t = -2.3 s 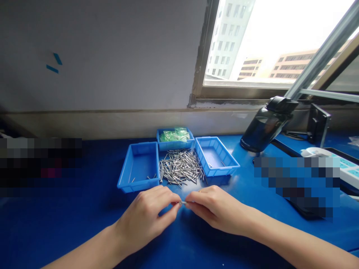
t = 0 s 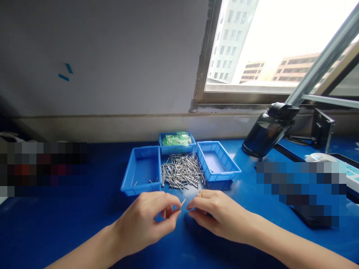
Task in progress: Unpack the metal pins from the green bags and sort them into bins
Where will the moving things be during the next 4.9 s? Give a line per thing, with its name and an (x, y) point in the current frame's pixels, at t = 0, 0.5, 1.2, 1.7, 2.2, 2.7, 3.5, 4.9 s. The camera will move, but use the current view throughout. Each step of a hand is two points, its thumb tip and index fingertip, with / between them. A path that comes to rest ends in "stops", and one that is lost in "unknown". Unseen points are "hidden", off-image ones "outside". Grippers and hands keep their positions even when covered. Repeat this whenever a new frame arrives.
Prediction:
silver metal pin: (183, 203) (146, 167) hidden hidden hidden hidden hidden hidden
silver metal pin: hidden hidden hidden hidden (178, 198) (186, 210) (187, 206) (192, 220)
left hand: (175, 210)/(179, 212) (145, 170)/(142, 169) (170, 204)/(173, 200) (169, 200)/(172, 187) (172, 201)/(174, 203) (182, 211)/(183, 210) (180, 212)/(183, 211) (186, 224)/(192, 223)
right hand: (194, 214)/(189, 214) (204, 203)/(187, 203) (213, 207)/(187, 203) (205, 207)/(184, 204) (196, 208)/(185, 202) (192, 215)/(187, 214) (195, 211)/(193, 212) (194, 218)/(190, 220)

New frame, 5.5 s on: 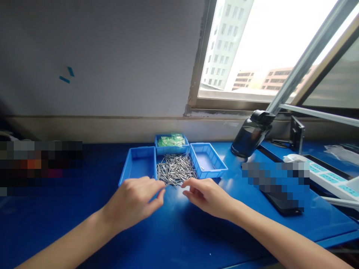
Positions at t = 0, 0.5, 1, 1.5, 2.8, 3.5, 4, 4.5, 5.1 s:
silver metal pin: hidden hidden (186, 188) (187, 200) (178, 197) stops
left hand: (161, 191)/(162, 191) (161, 190)/(152, 193) (178, 216)/(181, 204) (172, 204)/(171, 197) (173, 207)/(173, 204) (171, 204)/(170, 205) (174, 208)/(176, 203) (170, 207)/(171, 205) (172, 206)/(173, 203)
right hand: (186, 195)/(182, 191) (179, 188)/(180, 185) (186, 191)/(185, 191) (190, 198)/(188, 199) (181, 203)/(179, 197) (184, 199)/(181, 198) (179, 205)/(178, 203) (182, 205)/(180, 199) (184, 203)/(183, 203)

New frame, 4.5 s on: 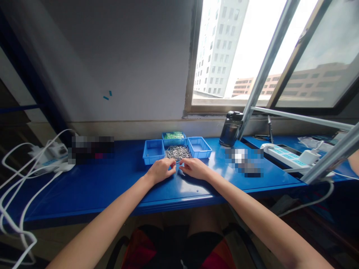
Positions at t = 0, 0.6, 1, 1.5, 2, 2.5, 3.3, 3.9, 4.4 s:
right hand: (181, 168)/(180, 165) (182, 165)/(182, 167) (183, 165)/(183, 168) (183, 167)/(182, 170) (185, 165)/(185, 168) (184, 165)/(185, 167) (188, 160)/(182, 157) (188, 159)/(186, 158) (187, 162)/(186, 160)

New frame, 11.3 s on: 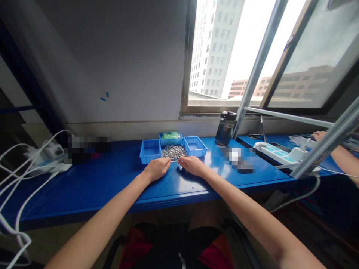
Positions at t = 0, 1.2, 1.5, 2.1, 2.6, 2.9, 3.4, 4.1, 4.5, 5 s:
right hand: (179, 162)/(180, 163) (193, 149)/(191, 145) (185, 158)/(182, 157) (180, 163)/(179, 162) (179, 167)/(173, 167) (178, 165)/(176, 165) stops

